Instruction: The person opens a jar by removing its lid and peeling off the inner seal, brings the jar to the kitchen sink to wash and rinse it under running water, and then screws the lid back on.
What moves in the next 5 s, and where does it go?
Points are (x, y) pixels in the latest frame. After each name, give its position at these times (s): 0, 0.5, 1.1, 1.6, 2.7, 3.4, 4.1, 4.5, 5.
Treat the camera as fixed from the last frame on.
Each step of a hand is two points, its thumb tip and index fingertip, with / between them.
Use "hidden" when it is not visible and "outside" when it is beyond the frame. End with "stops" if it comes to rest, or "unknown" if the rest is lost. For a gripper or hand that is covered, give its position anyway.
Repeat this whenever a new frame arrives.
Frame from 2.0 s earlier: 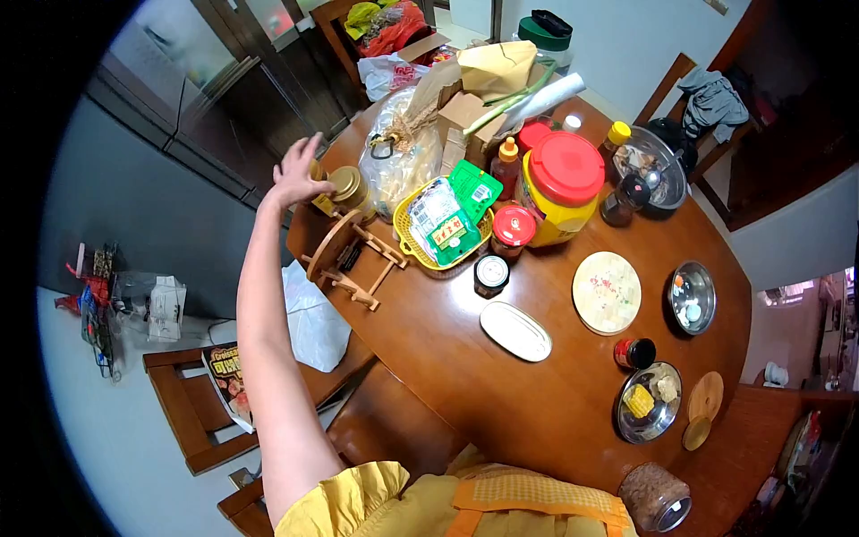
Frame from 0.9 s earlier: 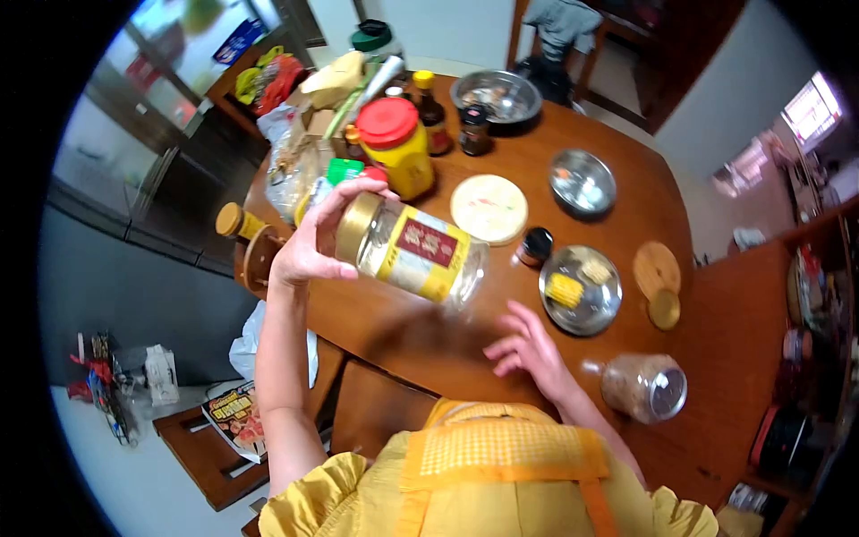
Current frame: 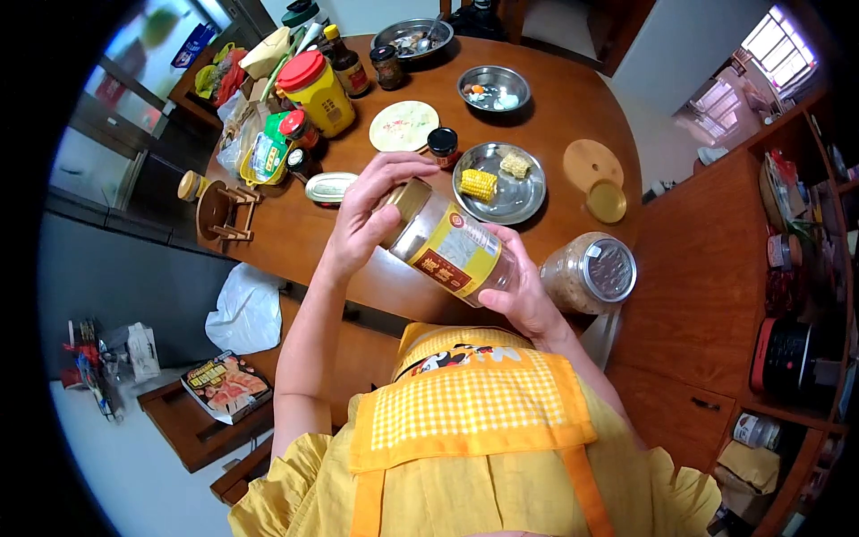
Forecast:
clear jar with yellow label: (454, 250) (470, 259) (472, 263) (529, 296) (499, 284) (547, 298) (550, 311) (635, 375) (541, 274)
gold screw lid: (404, 213) (421, 235) (432, 259) (424, 280) (464, 280) stops
white foil inner seal: hidden hidden hidden (543, 342) (483, 300) (515, 369) (501, 376) (508, 359) (517, 337)
left hand: (401, 212)/(431, 175) (429, 258)/(436, 189) (451, 251)/(422, 227) (397, 276)/(422, 229) (451, 288)/(434, 240) (506, 368)/(516, 398) (511, 387)/(510, 405) (552, 473)/(521, 513) (510, 360)/(520, 384)
right hand: (480, 295)/(479, 227) (474, 302)/(496, 244) (491, 293)/(507, 239) (490, 319)/(551, 245) (490, 301)/(532, 254) (513, 302)/(591, 254) (540, 305)/(627, 272) (644, 387)/(714, 309) (519, 308)/(591, 239)

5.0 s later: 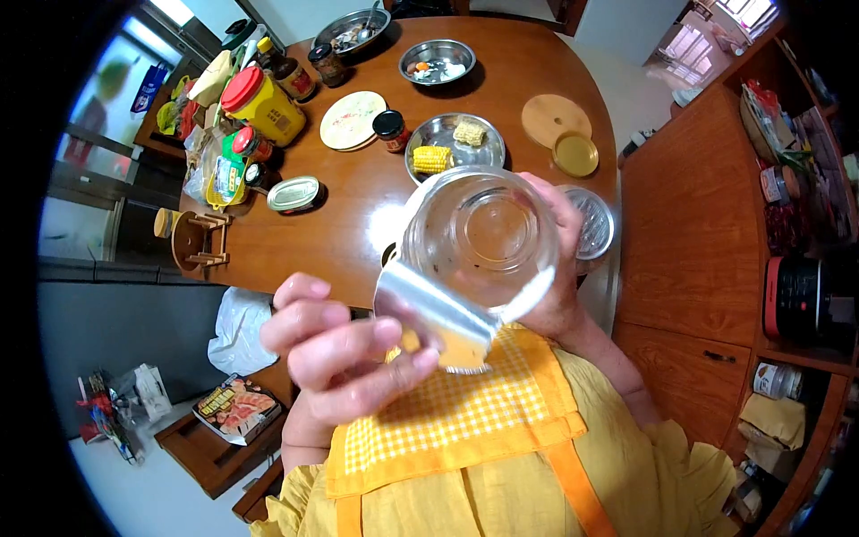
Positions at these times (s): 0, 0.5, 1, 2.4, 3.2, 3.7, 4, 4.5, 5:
clear jar with yellow label: (481, 239) (452, 250) (458, 245) (424, 259) (440, 262) (443, 257) (438, 267) (452, 262) (454, 270)
white foil inner seal: (432, 317) (396, 296) (383, 266) (374, 307) (393, 264) (411, 288) (406, 298) (345, 335) (362, 328)
left hand: (436, 345)/(436, 375) (437, 323)/(431, 277) (430, 302)/(408, 298) (407, 282)/(395, 280) (435, 280)/(424, 273) (440, 299)/(432, 278) (438, 306)/(426, 296) (402, 338)/(375, 326) (407, 322)/(407, 300)
right hand: (462, 282)/(526, 186) (478, 269)/(495, 208) (485, 262)/(488, 208) (437, 313)/(450, 214) (434, 305)/(443, 210) (435, 300)/(442, 216) (437, 308)/(435, 222) (443, 318)/(447, 220) (448, 315)/(456, 219)

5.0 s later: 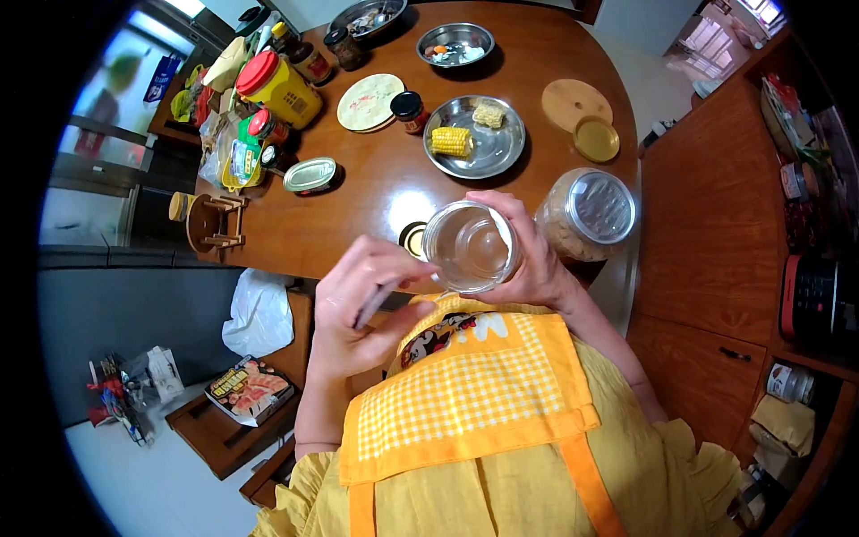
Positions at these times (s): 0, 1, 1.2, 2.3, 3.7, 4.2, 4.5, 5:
clear jar with yellow label: (471, 247) (471, 237) (481, 230) (461, 241) (455, 280) (458, 272) (457, 273) (442, 264)
white foil inner seal: (374, 303) (337, 274) (341, 248) (391, 249) hidden hidden hidden hidden
left hand: (421, 299)/(421, 275) (361, 233)/(349, 233) (372, 229)/(356, 223) (416, 243)/(416, 245) (453, 323)/(450, 232) (441, 279)/(447, 226) (447, 278)/(441, 227) (455, 278)/(412, 217)
right hand: (464, 294)/(475, 194) (472, 276)/(491, 184) (476, 270)/(498, 184) (466, 272)/(481, 202) (521, 285)/(500, 252) (501, 256)/(515, 243) (508, 250)/(507, 254) (501, 273)/(503, 289)

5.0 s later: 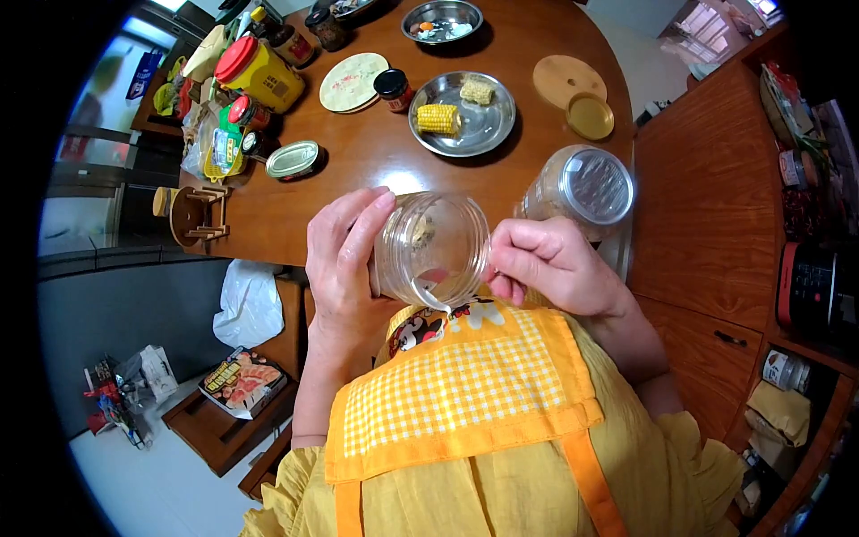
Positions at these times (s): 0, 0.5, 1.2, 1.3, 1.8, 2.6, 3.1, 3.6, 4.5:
clear jar with yellow label: (427, 250) (397, 283) (420, 254) (417, 250) (427, 272) (433, 279) (435, 283) (429, 285) (443, 289)
left hand: (442, 264)/(392, 200) (413, 327)/(376, 231) (436, 289)/(393, 211) (434, 287)/(391, 209) (452, 317)/(432, 226) (443, 329)/(425, 238) (444, 331)/(427, 241) (447, 330)/(437, 240) (445, 333)/(442, 250)
right hand: (492, 258)/(494, 275) (540, 204)/(544, 209) (457, 295)/(450, 288) (453, 295)/(444, 287) (462, 307)/(454, 292) (516, 226)/(521, 219) (505, 248)/(501, 241) (453, 292)/(438, 272) (479, 206)/(484, 198)

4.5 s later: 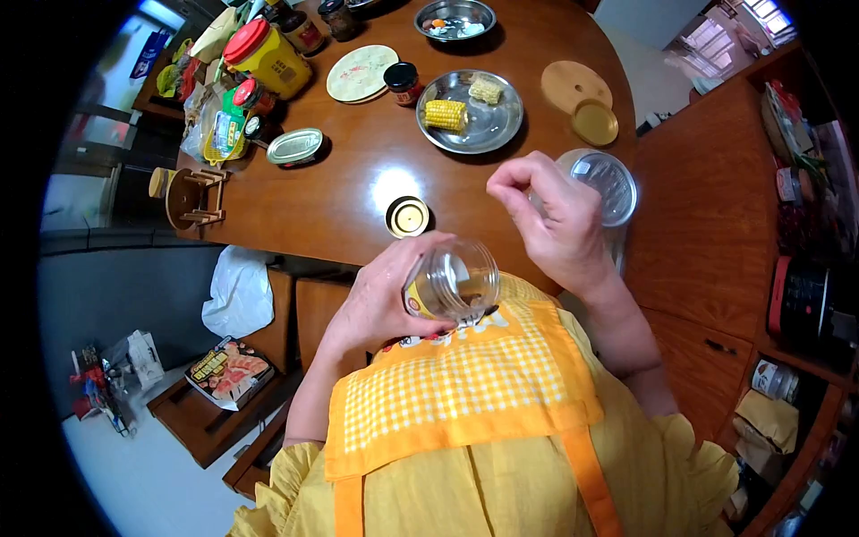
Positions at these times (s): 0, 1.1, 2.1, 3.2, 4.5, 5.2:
clear jar with yellow label: (450, 281) (425, 300) (483, 238) (423, 276) (750, 319) (794, 187)
gold screw lid: (408, 216) (408, 216) (408, 216) (408, 216) (731, 276) (763, 158)
white foil inner seal: hidden (413, 316) (484, 227) (363, 216) (651, 268) (696, 171)
left hand: (449, 326)/(451, 241) (484, 355)/(390, 232) (496, 285)/(457, 205) (376, 229)/(382, 208) (656, 289)/(665, 278) (708, 185)/(702, 173)
right hand: (495, 198)/(501, 190) (538, 233)/(537, 221) (485, 305)/(482, 219) (421, 316)/(434, 247) (762, 350)/(742, 295) (807, 212)/(783, 166)

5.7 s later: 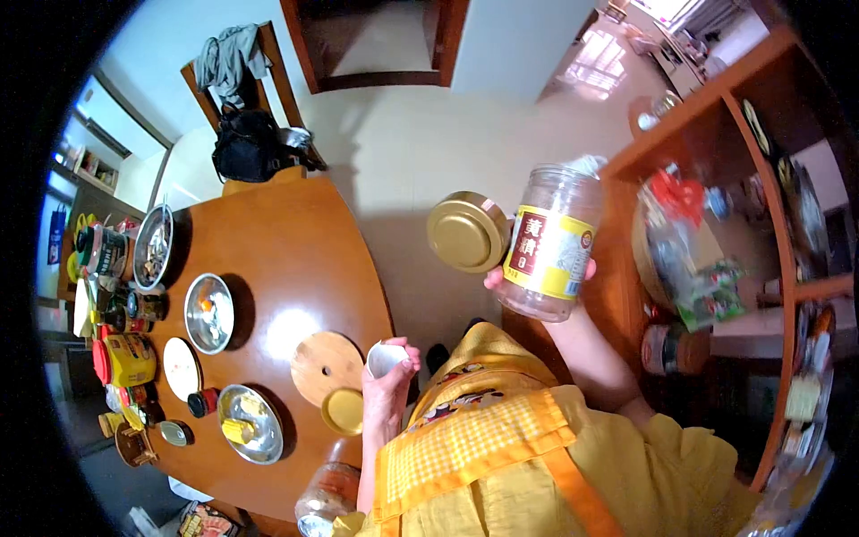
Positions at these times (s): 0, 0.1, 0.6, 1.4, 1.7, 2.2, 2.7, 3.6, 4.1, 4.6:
clear jar with yellow label: (550, 243) (521, 187) (426, 27) outside outside outside (179, 39) (107, 111) (92, 134) (81, 151)
gold screw lid: (468, 231) (441, 185) (402, 19) outside outside (224, 6) (171, 49) (105, 118) (92, 139) (82, 158)
white foil inner seal: (385, 358) (370, 330) (352, 116) outside outside (222, 21) (161, 75) (103, 146) (93, 171) (96, 203)
left hand: (410, 360)/(400, 340) (394, 328)/(384, 310) (371, 111)/(361, 108) outside outside (226, 15)/(219, 25) (162, 69)/(158, 80) (105, 141)/(104, 146) (94, 168)/(94, 170) (95, 200)/(96, 205)
right hand: (600, 265)/(511, 219) (570, 204)/(480, 171) (431, 50)/(414, 13) outside outside outside (185, 39)/(175, 42) (110, 111)/(106, 113) (94, 135)/(91, 135) (83, 151)/(80, 154)

